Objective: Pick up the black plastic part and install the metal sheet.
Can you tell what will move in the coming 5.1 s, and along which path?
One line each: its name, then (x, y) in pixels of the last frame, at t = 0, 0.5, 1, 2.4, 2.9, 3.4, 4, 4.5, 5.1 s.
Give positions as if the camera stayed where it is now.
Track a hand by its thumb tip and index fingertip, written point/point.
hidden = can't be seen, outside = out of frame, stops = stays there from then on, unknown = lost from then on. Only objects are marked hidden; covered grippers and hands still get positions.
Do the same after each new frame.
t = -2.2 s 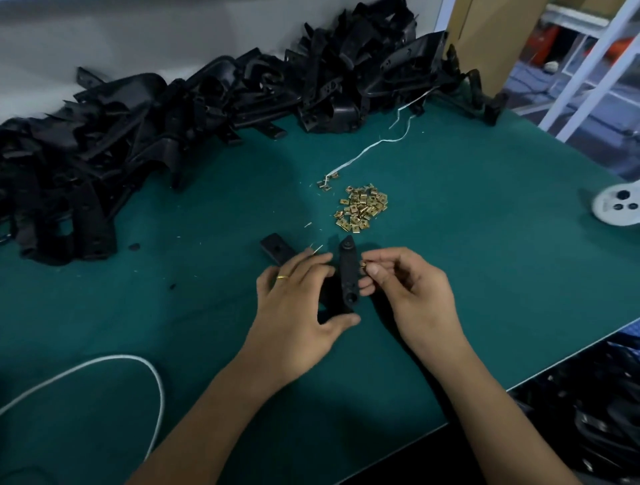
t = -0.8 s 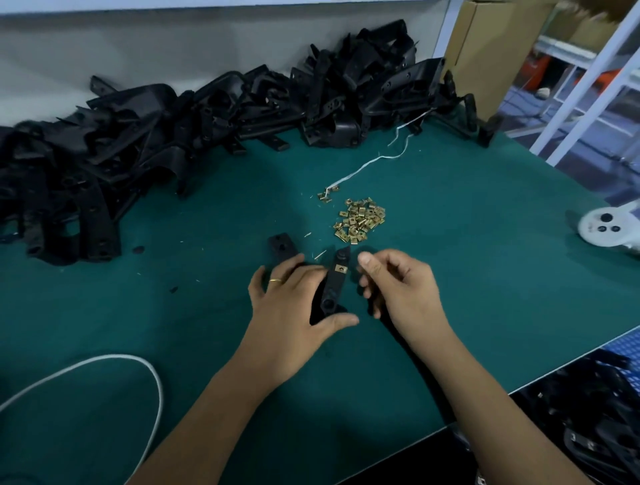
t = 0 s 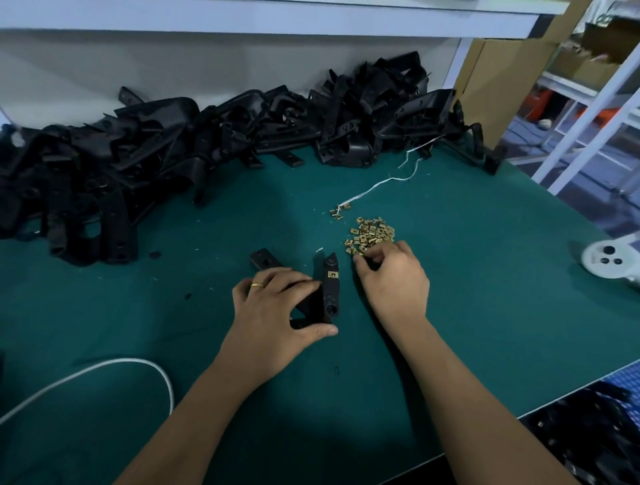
black plastic bracket: (314, 297) (315, 299) (336, 312) (345, 311) hidden hidden hidden hidden hidden
black plastic bracket: hidden hidden hidden hidden hidden hidden hidden (220, 195) (313, 287)
small brass metal clip: (332, 274) (334, 276) (356, 292) (362, 292) hidden hidden hidden hidden hidden
left hand: (341, 326)/(321, 279) (338, 334)/(321, 280) (358, 350)/(342, 295) (351, 342)/(336, 298) unknown
right hand: (358, 256)/(367, 257) (358, 335)/(364, 330) (370, 332)/(371, 319) (364, 314)/(367, 334) unknown

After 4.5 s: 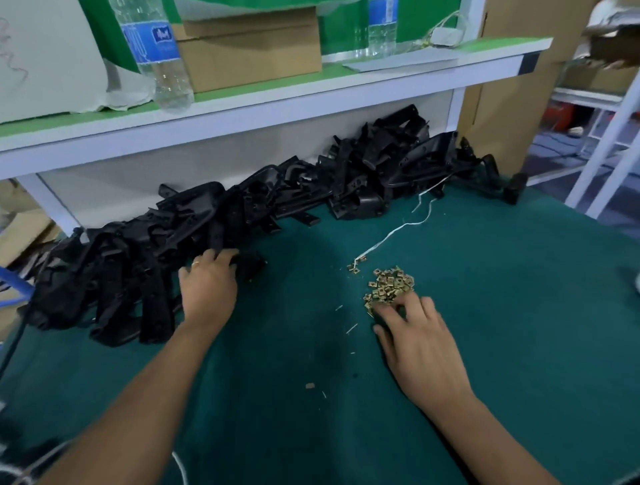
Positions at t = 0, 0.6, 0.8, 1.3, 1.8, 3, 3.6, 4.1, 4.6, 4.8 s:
black plastic bracket: (243, 266) (332, 352) (337, 363) (363, 372) (356, 365) (360, 371) (360, 362) (335, 359) (293, 330) (313, 346)
small brass metal clip: hidden hidden (380, 337) (378, 338) (376, 339) (380, 355) (372, 357) (357, 366) (299, 321) (321, 339)
left hand: (226, 269)/(228, 253) (350, 364)/(329, 346) (364, 381)/(340, 354) (391, 390)/(357, 363) (391, 387)/(363, 351) (373, 404)/(374, 344) (367, 406)/(373, 343) (354, 399)/(351, 336) (294, 345)/(291, 320) (330, 360)/(311, 336)
right hand: (382, 326)/(381, 308) (381, 343)/(379, 347) (386, 332)/(382, 341) (379, 338)/(378, 339) (384, 337)/(374, 330) (378, 355)/(367, 315) (371, 362)/(375, 346) (397, 304)/(396, 299) (344, 302)/(343, 286) (332, 302)/(332, 298)

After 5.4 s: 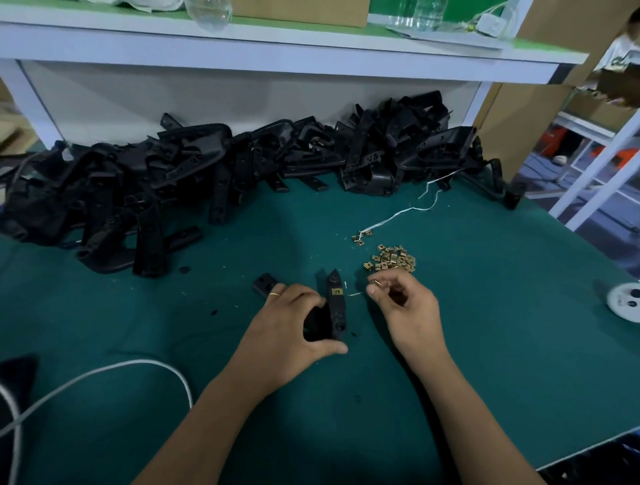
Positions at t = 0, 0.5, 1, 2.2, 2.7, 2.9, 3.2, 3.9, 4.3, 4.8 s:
black plastic bracket: (319, 315) (320, 313) (320, 305) (354, 319) (504, 402) outside hidden hidden hidden hidden
black plastic bracket: hidden hidden hidden hidden hidden hidden hidden (164, 232) (254, 239) (329, 289)
black plastic bracket: hidden hidden hidden hidden hidden hidden hidden hidden (256, 226) (320, 280)
small brass metal clip: (337, 291) (337, 288) (332, 288) (364, 300) (559, 417) hidden hidden hidden hidden hidden
small brass metal clip: (377, 284) (369, 285) hidden (369, 329) outside outside hidden hidden hidden hidden
small brass metal clip: hidden hidden (368, 300) (368, 300) (368, 300) (368, 300) (368, 300) (368, 300) (365, 305) (382, 302)
left hand: (349, 349)/(326, 302) (349, 344)/(325, 302) (344, 335)/(319, 297) (361, 347)/(344, 311) (385, 356)/(368, 279) unknown
right hand: (368, 289)/(370, 282) (366, 285)/(375, 290) (384, 323)/(377, 318) (380, 318)/(375, 340) (554, 452)/(536, 474) outside outside (369, 313)/(368, 293) (370, 311)/(370, 309) (390, 300)/(390, 298)

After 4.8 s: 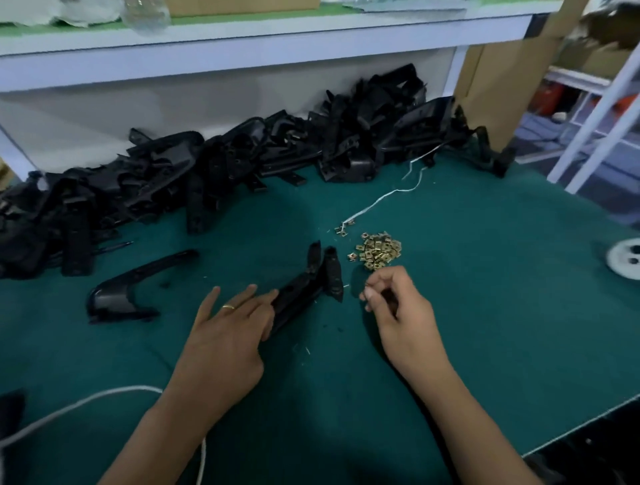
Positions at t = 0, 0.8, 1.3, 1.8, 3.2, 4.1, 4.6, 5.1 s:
black plastic bracket: (308, 287) (367, 312) (355, 322) (358, 325) (341, 308) (347, 314) (343, 319) (469, 356)
small brass metal clip: (365, 293) (375, 303) (382, 310) (380, 309) (354, 288) (360, 292) (359, 301) (529, 363)
small brass metal clip: hidden hidden hidden hidden (384, 284) (370, 324) (351, 331) (510, 401)
left hand: (240, 352)/(261, 341) (351, 336)/(355, 271) (344, 329)/(350, 283) (343, 332)/(349, 285) (328, 320)/(327, 276) (333, 321)/(333, 275) (328, 330)/(334, 284) (305, 302)/(305, 273)
right hand: (371, 291)/(370, 289) (399, 278)/(392, 276) (391, 308)/(380, 316) (389, 303)/(378, 318) (390, 288)/(383, 281) (376, 316)/(369, 328) (355, 324)/(353, 343) (519, 380)/(510, 395)

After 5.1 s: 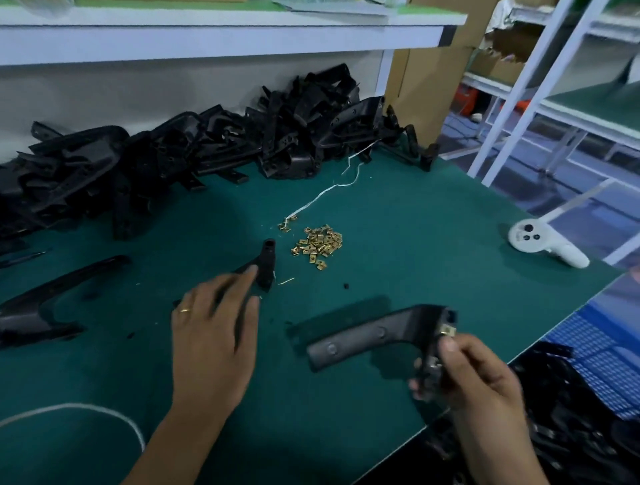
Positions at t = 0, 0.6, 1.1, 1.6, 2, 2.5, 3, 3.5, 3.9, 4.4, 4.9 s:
black plastic bracket: (400, 330) outside hidden hidden hidden hidden hidden hidden hidden hidden hidden
black plastic bracket: (245, 272) (247, 296) (261, 306) (259, 299) (261, 303) (281, 313) (297, 329) (297, 329) (298, 337) (276, 307) (274, 303)
small brass metal clip: hidden hidden (320, 263) (325, 275) (338, 277) (333, 292) (328, 309) (323, 319) (320, 327) (288, 289) (285, 283)
small brass metal clip: hidden hidden hidden hidden hidden (325, 277) (325, 277) (325, 277) (325, 277) (325, 272) (338, 296)
left hand: (248, 298)/(247, 269) (252, 317)/(233, 292) (259, 315)/(247, 305) (248, 312)/(249, 280) (255, 315)/(257, 278) (270, 319)/(277, 277) (283, 333)/(294, 286) (282, 331)/(299, 290) (281, 341)/(312, 306) (264, 319)/(268, 280) (263, 317)/(267, 275)
right hand: (440, 345)/(434, 359) outside (326, 269)/(330, 265) (327, 275)/(339, 272) (332, 278)/(345, 270) (327, 300)/(337, 288) (335, 314)/(331, 302) (327, 323)/(321, 317) (325, 329)/(323, 303) (329, 279)/(326, 270) (340, 301)/(333, 288)

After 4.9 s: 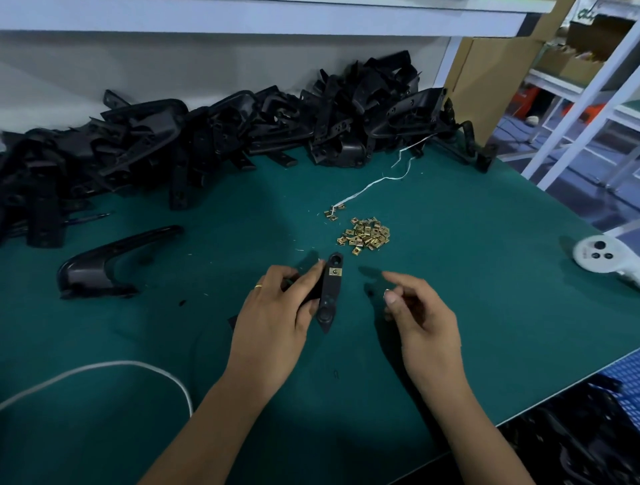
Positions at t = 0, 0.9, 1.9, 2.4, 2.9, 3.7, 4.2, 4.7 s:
black plastic bracket: (318, 290) (336, 300) (634, 484) hidden hidden hidden hidden hidden
black plastic bracket: (100, 261) (100, 261) (115, 253) (122, 249) (197, 264) (275, 330) (281, 284) (312, 279)
small brass metal clip: (335, 271) (352, 283) outside hidden hidden hidden hidden hidden
small brass metal clip: (388, 292) (357, 316) outside hidden hidden hidden hidden hidden
left hand: (310, 303)/(317, 261) (324, 308)/(332, 262) unknown
right hand: (388, 296)/(384, 282) (364, 304)/(361, 330) outside unknown

